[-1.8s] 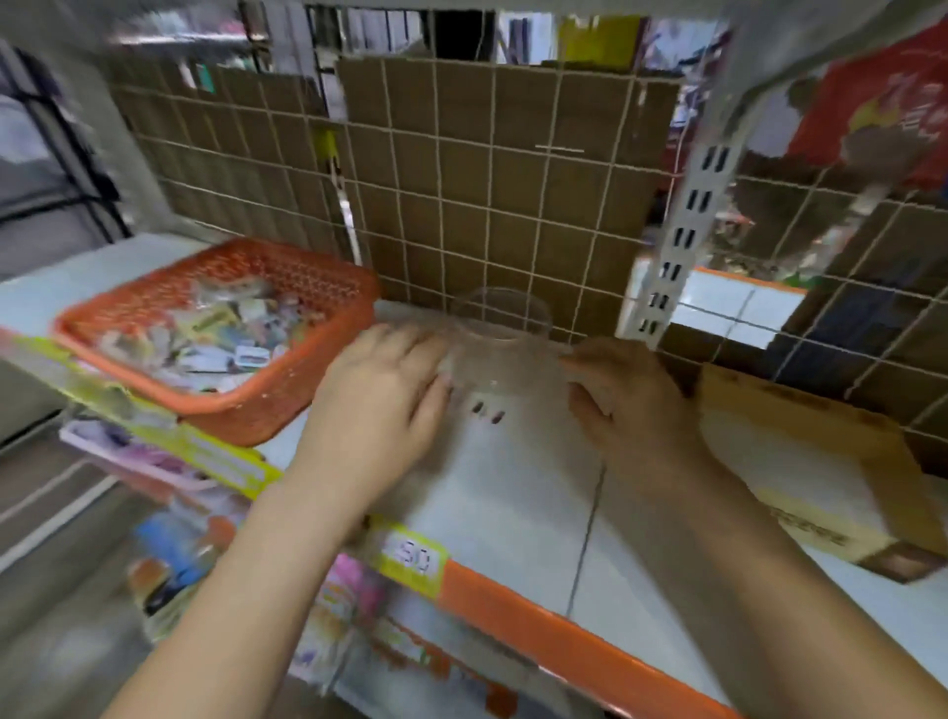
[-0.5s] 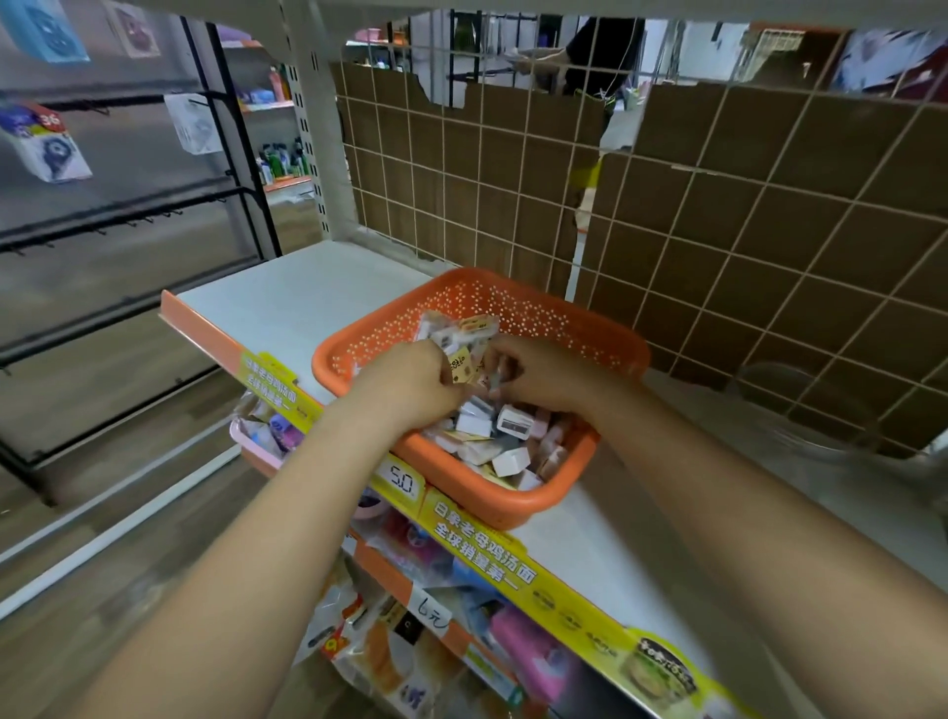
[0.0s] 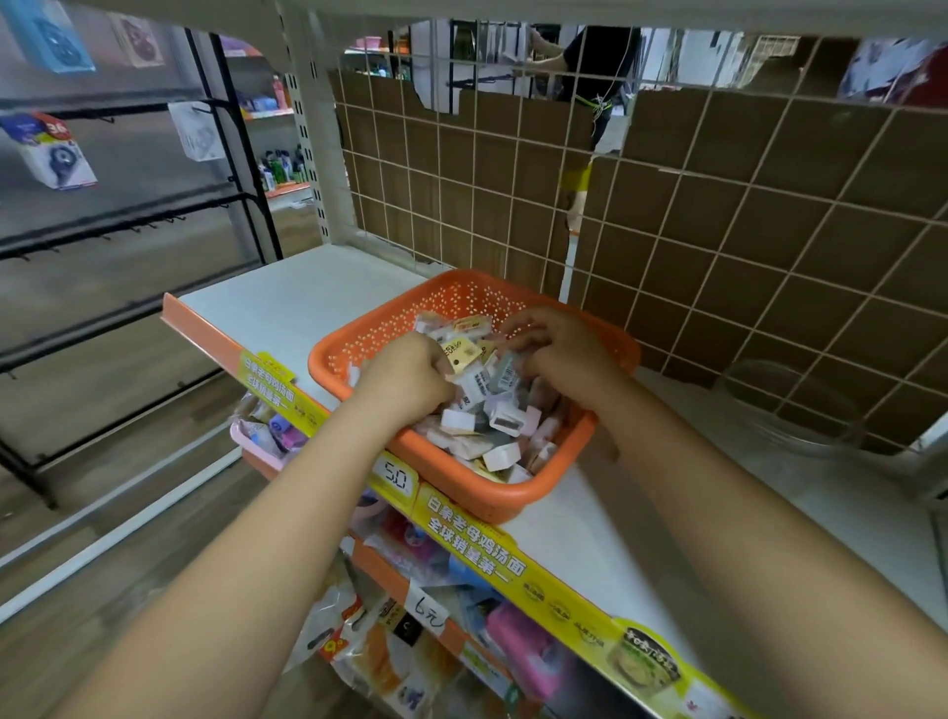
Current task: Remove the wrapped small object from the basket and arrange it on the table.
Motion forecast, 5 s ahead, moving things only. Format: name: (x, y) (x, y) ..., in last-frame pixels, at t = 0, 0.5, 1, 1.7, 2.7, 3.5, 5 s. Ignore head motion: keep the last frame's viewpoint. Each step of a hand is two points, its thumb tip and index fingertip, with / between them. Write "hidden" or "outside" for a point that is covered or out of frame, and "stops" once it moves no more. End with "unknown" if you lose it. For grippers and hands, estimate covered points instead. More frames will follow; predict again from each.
wrapped white and yellow eraser pack: (464, 360) (536, 360) (905, 512) outside outside outside outside
flat blue eraser: hidden (612, 348) outside outside outside outside outside
left hand: (458, 389)/(448, 379) (519, 357)/(525, 326) (912, 509)/outside outside outside outside (926, 657)/(836, 598)
right hand: (520, 364)/(497, 330) (628, 373)/(637, 350) outside unknown

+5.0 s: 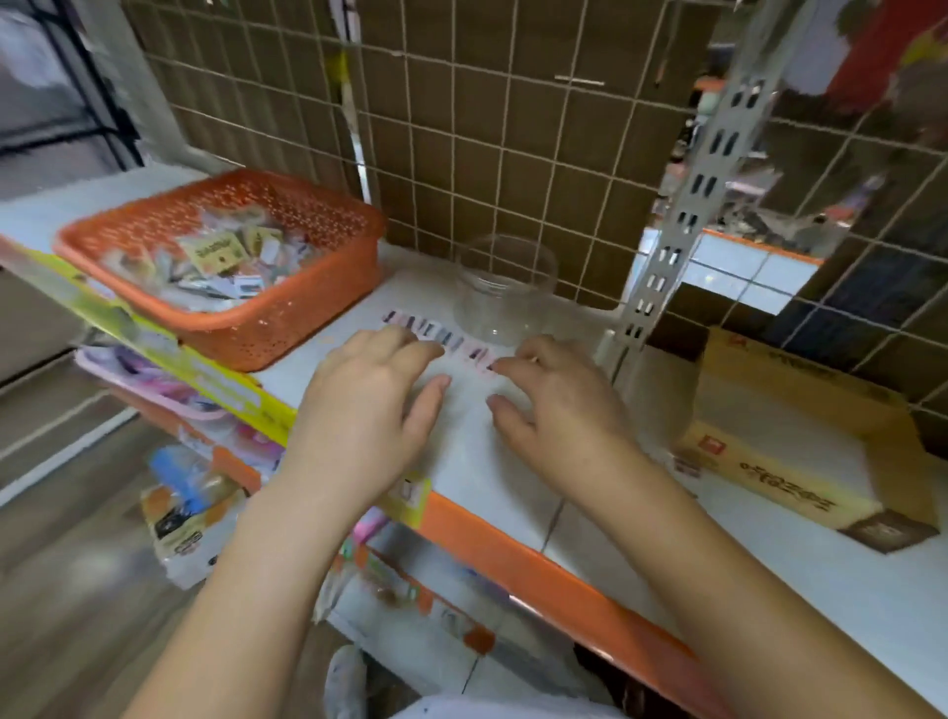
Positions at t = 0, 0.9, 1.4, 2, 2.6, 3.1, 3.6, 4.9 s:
wrapped white and yellow eraser pack: hidden hidden (144, 214) (45, 140) (289, 250) (634, 432) (734, 496) (818, 551)
wrapped white and yellow eraser pack: hidden hidden hidden (192, 157) (376, 290) (699, 480) (771, 530) (863, 580)
left hand: (445, 379)/(434, 366) (188, 227)/(187, 210) (185, 230)/(208, 212) (159, 203)/(150, 164) (351, 283)/(342, 260) (598, 410)/(633, 390) (645, 449)/(701, 435) (767, 560)/(784, 560)
right hand: (493, 397)/(496, 370) (254, 238)/(251, 223) (245, 216)/(247, 212) (238, 178)/(222, 138) (380, 310)/(402, 232) (685, 489)/(688, 470) (757, 511)/(778, 496) (844, 584)/(855, 541)

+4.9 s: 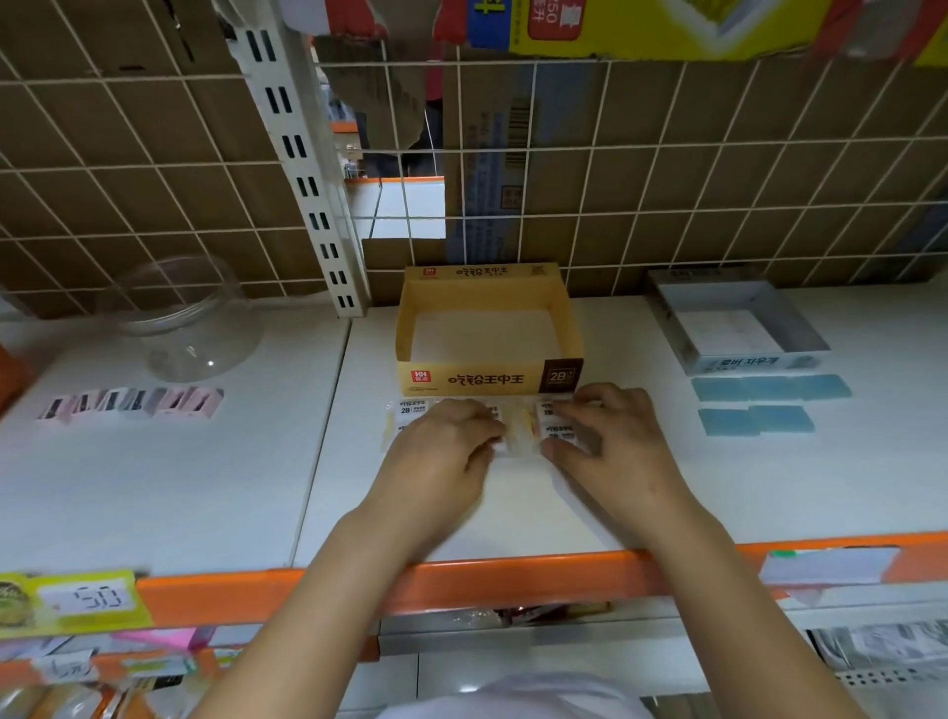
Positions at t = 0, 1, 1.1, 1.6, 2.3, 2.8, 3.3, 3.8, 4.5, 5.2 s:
wrapped white and yellow eraser pack: hidden hidden hidden hidden outside outside outside (147, 430) (384, 495) (382, 493)
wrapped white and yellow eraser pack: hidden hidden hidden hidden outside outside outside (368, 417) (474, 494) (473, 494)
left hand: (485, 448)/(502, 439) outside outside outside outside outside outside (266, 420)/(260, 386) (406, 463)/(411, 433) (408, 442)/(423, 419)
right hand: (546, 433)/(547, 394) outside outside outside outside outside outside (364, 436)/(366, 371) (467, 503)/(477, 462) (503, 447)/(494, 430)

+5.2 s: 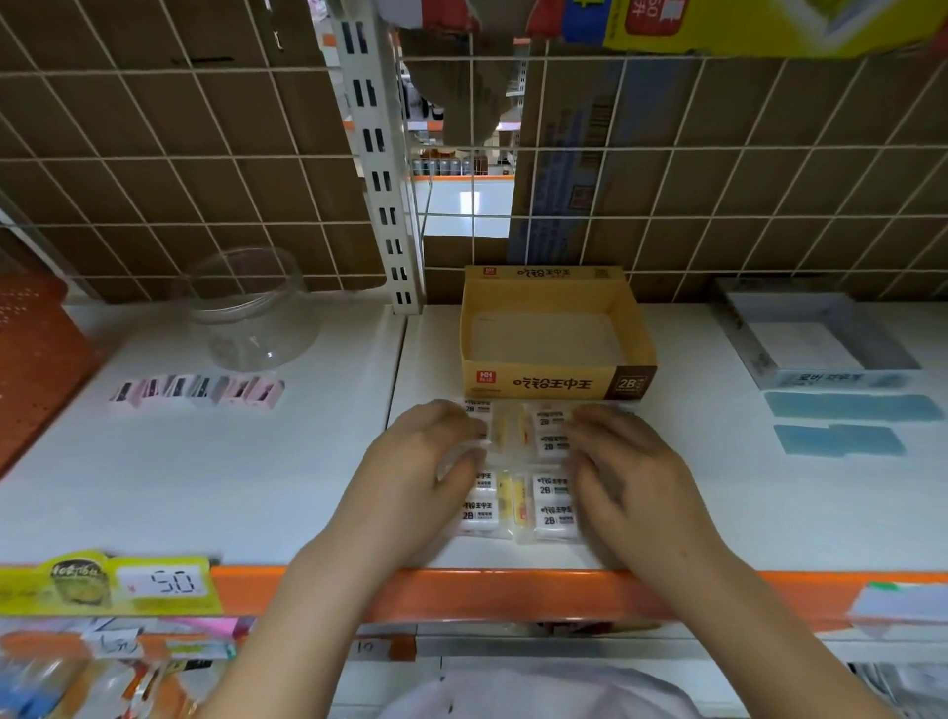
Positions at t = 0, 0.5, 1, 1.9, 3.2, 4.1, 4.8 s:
wrapped white and yellow eraser pack: hidden hidden hidden outside outside outside (319, 365)
wrapped white and yellow eraser pack: hidden hidden hidden hidden outside outside (449, 363)
left hand: (482, 444)/(491, 421) (477, 443)/(487, 417) (118, 443)/(145, 418) outside outside outside (313, 404)/(307, 336)
right hand: (578, 455)/(564, 437) (548, 461)/(544, 444) (257, 422)/(247, 397) outside outside (2, 372)/outside (443, 378)/(459, 290)

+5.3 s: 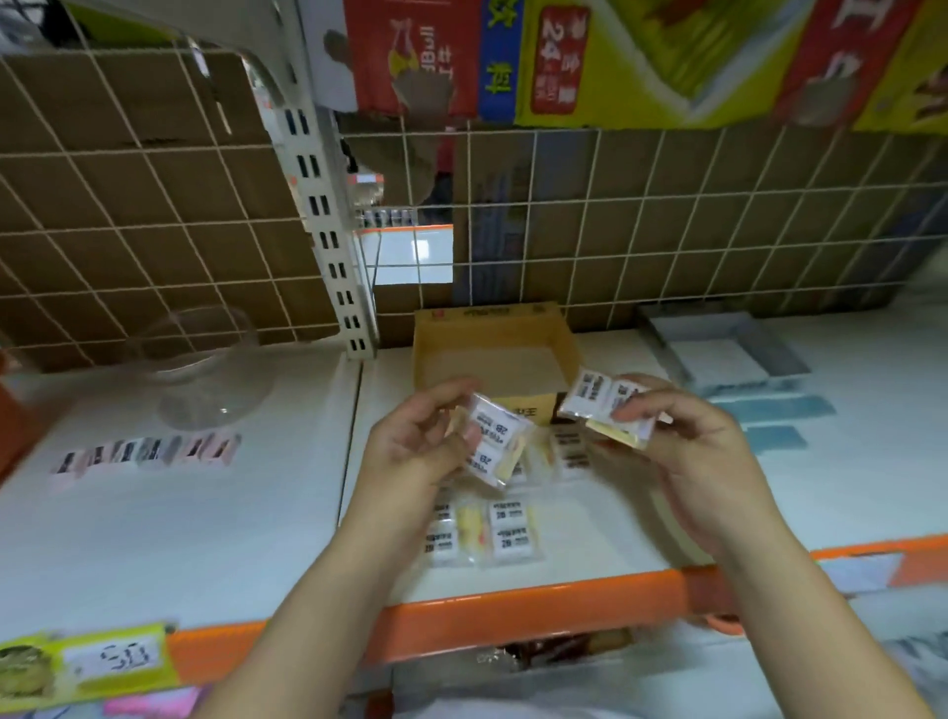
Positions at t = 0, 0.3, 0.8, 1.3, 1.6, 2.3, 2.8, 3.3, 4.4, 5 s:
wrapped white and yellow eraser pack: (492, 440) (540, 464) (610, 520) (609, 542) (604, 536) (604, 536) (604, 536) (598, 521) hidden hidden
wrapped white and yellow eraser pack: (607, 406) (655, 419) (691, 437) (667, 446) (592, 445) (572, 449) (576, 453) (576, 453) hidden hidden
left hand: (485, 434)/(485, 388) (531, 453)/(578, 405) (621, 511)/(643, 475) (616, 497)/(645, 461) (479, 456)/(493, 442) (430, 465)/(443, 450) (462, 512)/(472, 502) (461, 537)/(470, 529) outside outside
right hand: (600, 444)/(621, 435) (661, 460)/(673, 435) (692, 460)/(702, 418) (679, 445)/(688, 413) (600, 425)/(592, 403) (571, 424)/(565, 408) (592, 470)/(589, 454) (605, 524)/(594, 501) outside outside

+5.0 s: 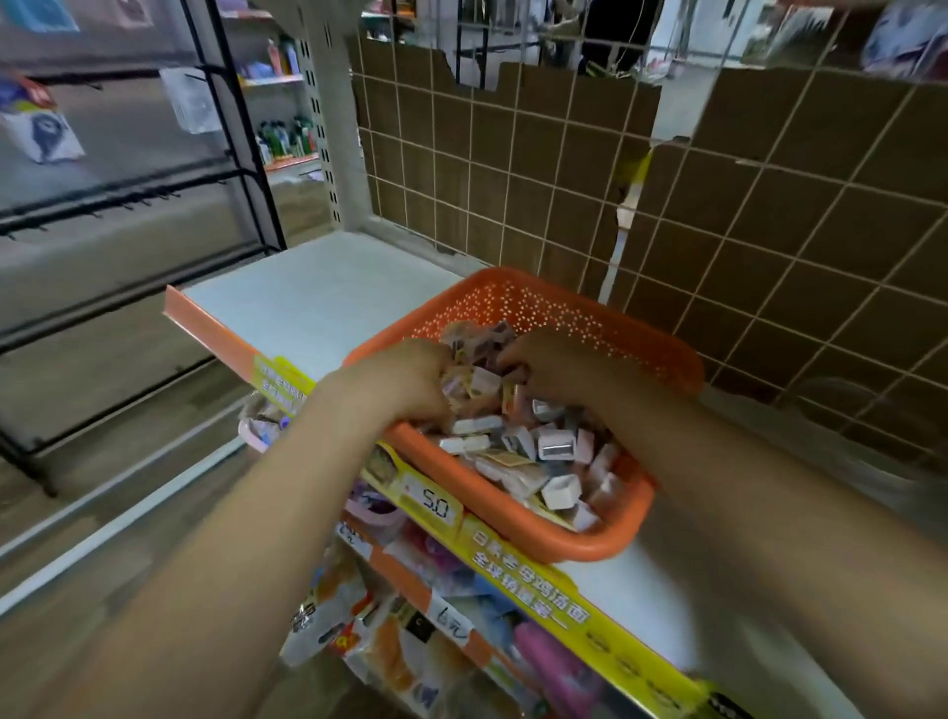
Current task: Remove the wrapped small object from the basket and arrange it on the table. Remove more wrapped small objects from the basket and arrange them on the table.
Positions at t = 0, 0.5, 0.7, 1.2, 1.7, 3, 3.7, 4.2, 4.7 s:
wrapped white and yellow eraser pack: hidden (459, 355) (483, 354) (652, 407) outside outside outside outside hidden
small white pencil sharpener: hidden (530, 345) (568, 352) (694, 384) outside outside outside hidden hidden
left hand: (447, 422)/(441, 376) (468, 375)/(454, 346) (488, 380)/(484, 352) (615, 381)/(613, 364) (876, 491)/(894, 485) outside outside (924, 619)/(846, 556) (477, 417)/(447, 384)
right hand: (516, 380)/(491, 369) (538, 341)/(522, 318) (572, 350)/(562, 327) (685, 374)/(672, 347) outside outside outside outside (608, 418)/(594, 406)

